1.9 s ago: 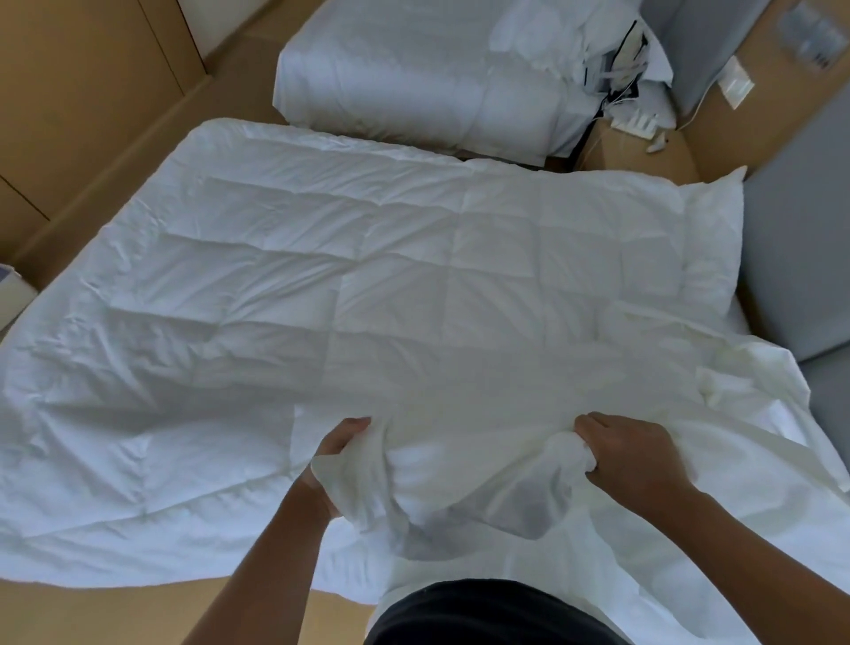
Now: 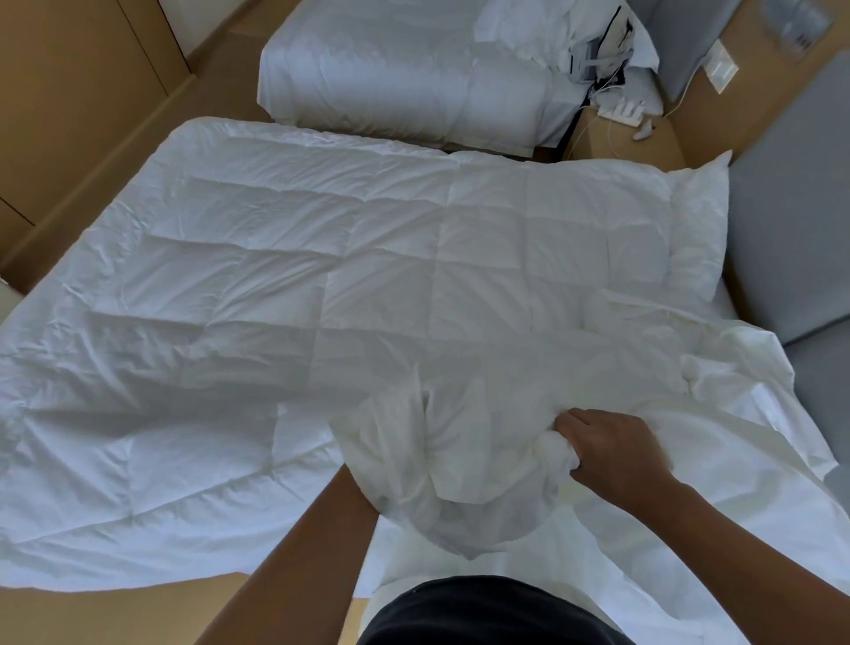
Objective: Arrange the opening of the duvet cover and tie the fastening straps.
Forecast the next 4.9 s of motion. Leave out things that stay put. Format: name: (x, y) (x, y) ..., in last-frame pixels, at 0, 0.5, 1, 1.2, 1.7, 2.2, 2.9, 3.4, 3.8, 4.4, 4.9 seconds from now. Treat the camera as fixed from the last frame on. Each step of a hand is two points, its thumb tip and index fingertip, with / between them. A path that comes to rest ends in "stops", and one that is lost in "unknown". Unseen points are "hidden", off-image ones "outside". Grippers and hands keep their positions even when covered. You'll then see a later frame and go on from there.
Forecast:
white duvet cover: (558, 479) (556, 464) (601, 459) (651, 408) (689, 444) (684, 435) (671, 424) (599, 461) (578, 463) (564, 468) (518, 470)
right hand: (583, 467)/(572, 446) (586, 471)/(580, 450) (587, 459)/(587, 465) (594, 459)/(597, 449) (591, 445)/(592, 440) (602, 448)/(598, 449) (604, 449)/(595, 447) (607, 441)/(605, 424) (586, 432)/(588, 421) (616, 425)/(622, 417) (650, 445)/(647, 431)

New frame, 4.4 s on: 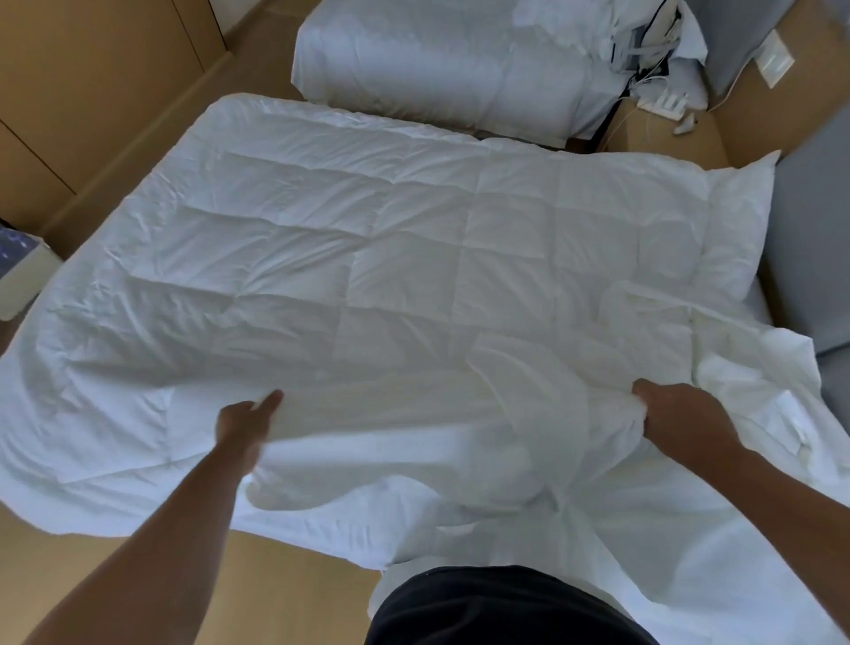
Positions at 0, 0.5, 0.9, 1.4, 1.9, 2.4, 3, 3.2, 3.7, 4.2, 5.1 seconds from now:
white duvet cover: (584, 452) (538, 451) (531, 443) (578, 477) (675, 492) (750, 500) outside (845, 496) (814, 499) (822, 484) (808, 485)
left hand: (282, 393)/(266, 428) (209, 384)/(189, 418) (232, 374)/(203, 384) (554, 428)/(551, 392) (546, 422)/(546, 368) (709, 461)/(711, 449) (748, 448)/(756, 418) (744, 425)/(758, 418) (742, 600)/(714, 554) (835, 443)/(835, 438) (804, 469)/(772, 488)
right hand: (641, 414)/(647, 407) (675, 437)/(673, 423) (636, 425)/(645, 417) (575, 416)/(599, 408) (693, 492)/(704, 492) (707, 537)/(728, 495) (744, 466)/(769, 427) (832, 488)/(828, 525) (822, 483)/(824, 475) (801, 476)/(769, 464) outside/(830, 470)

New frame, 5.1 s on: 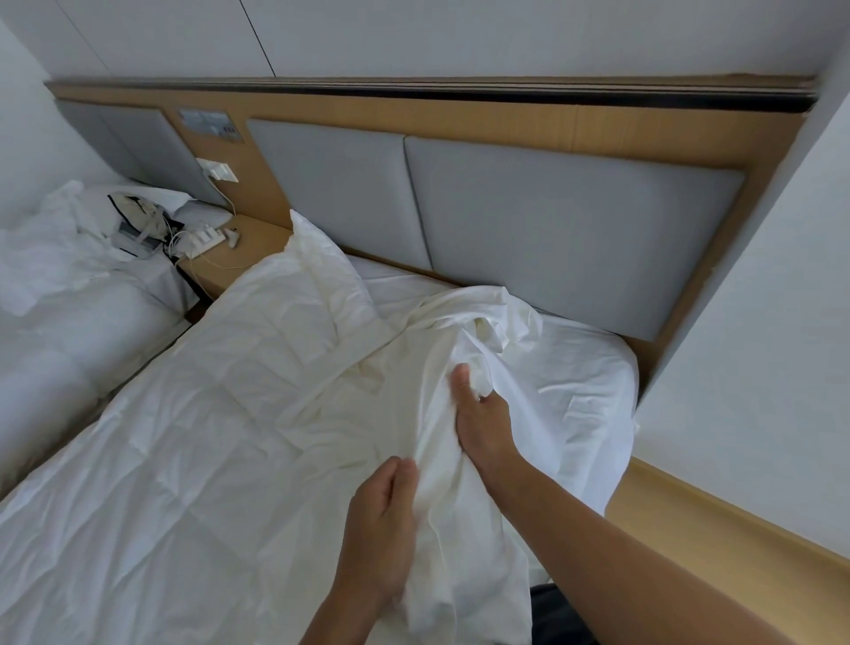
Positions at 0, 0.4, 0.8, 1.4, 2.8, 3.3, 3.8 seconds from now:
white duvet cover: (432, 446) (425, 453) (439, 450) (432, 429) hidden (435, 429) (432, 425)
left hand: (410, 457)/(409, 504) (378, 408)/(389, 413) (406, 418)/(414, 409) (399, 445)/(406, 416) unknown
right hand: (457, 361)/(443, 398) (496, 365)/(450, 380) (520, 366)/(470, 387) (451, 403)/(437, 414) unknown

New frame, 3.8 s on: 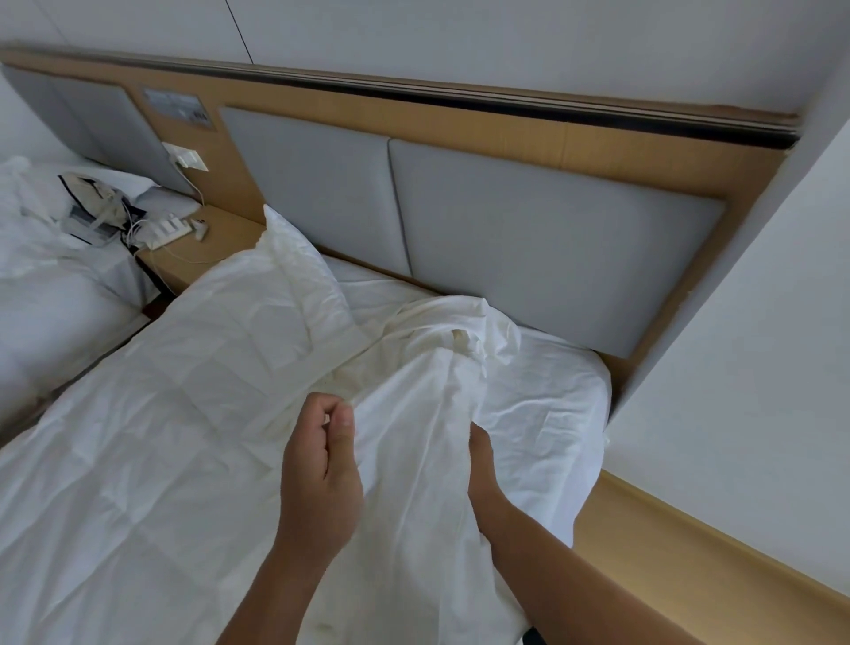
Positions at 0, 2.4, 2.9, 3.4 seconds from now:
white duvet cover: (412, 459) (421, 498) (436, 468) (436, 451)
left hand: (341, 407)/(352, 432) (390, 456)/(365, 475) (406, 478)/(421, 494) (403, 436)/(396, 433)

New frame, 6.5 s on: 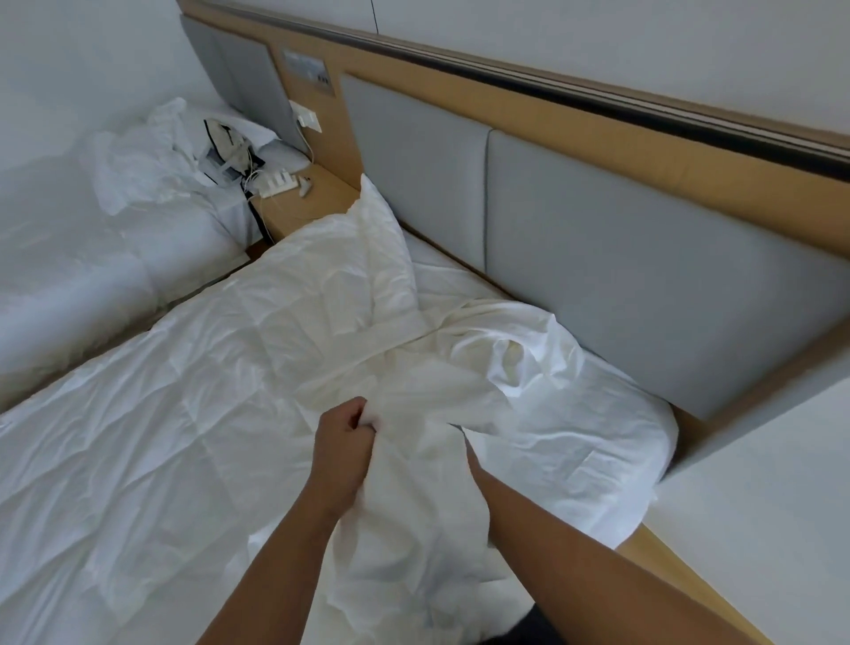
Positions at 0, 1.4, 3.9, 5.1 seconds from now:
white duvet cover: (412, 459) (396, 454) (434, 456) (478, 399)
left hand: (369, 443)/(367, 443) (351, 450)/(353, 473) (583, 427)/(585, 406) (406, 319)/(390, 321)
right hand: (424, 429)/(421, 423) (430, 392)/(412, 430) (514, 370)/(521, 362) (582, 361)/(606, 380)

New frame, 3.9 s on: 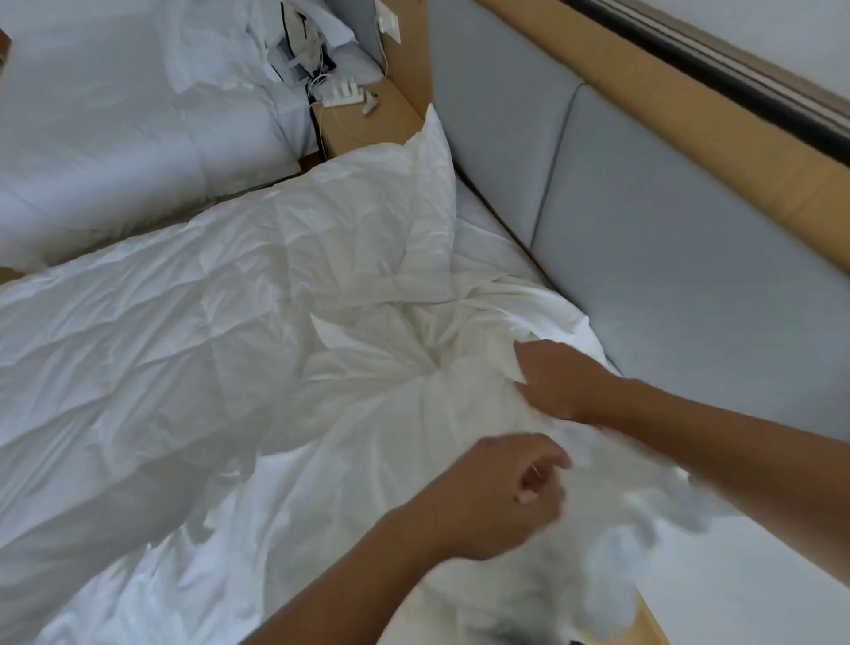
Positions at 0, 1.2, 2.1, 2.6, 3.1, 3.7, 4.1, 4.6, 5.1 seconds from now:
white duvet cover: (398, 446) (473, 388) (462, 383) (472, 374) (466, 358) (446, 307) (449, 315) (443, 327) (452, 365)
left hand: (555, 484)/(567, 459) (425, 282)/(409, 280) (437, 360)/(443, 335) (467, 378)/(461, 371) (438, 314)/(423, 304) (407, 280)/(372, 264) (394, 282)/(384, 279) (400, 339)/(371, 349) (430, 367)/(411, 372)
right hand: (510, 382)/(522, 374) (598, 380)/(618, 409) (462, 380)/(489, 383) (483, 382)/(504, 410) (518, 305)/(522, 301) (487, 304)/(524, 288) (547, 282)/(559, 281) (482, 291)/(496, 291) (453, 378)/(476, 386)

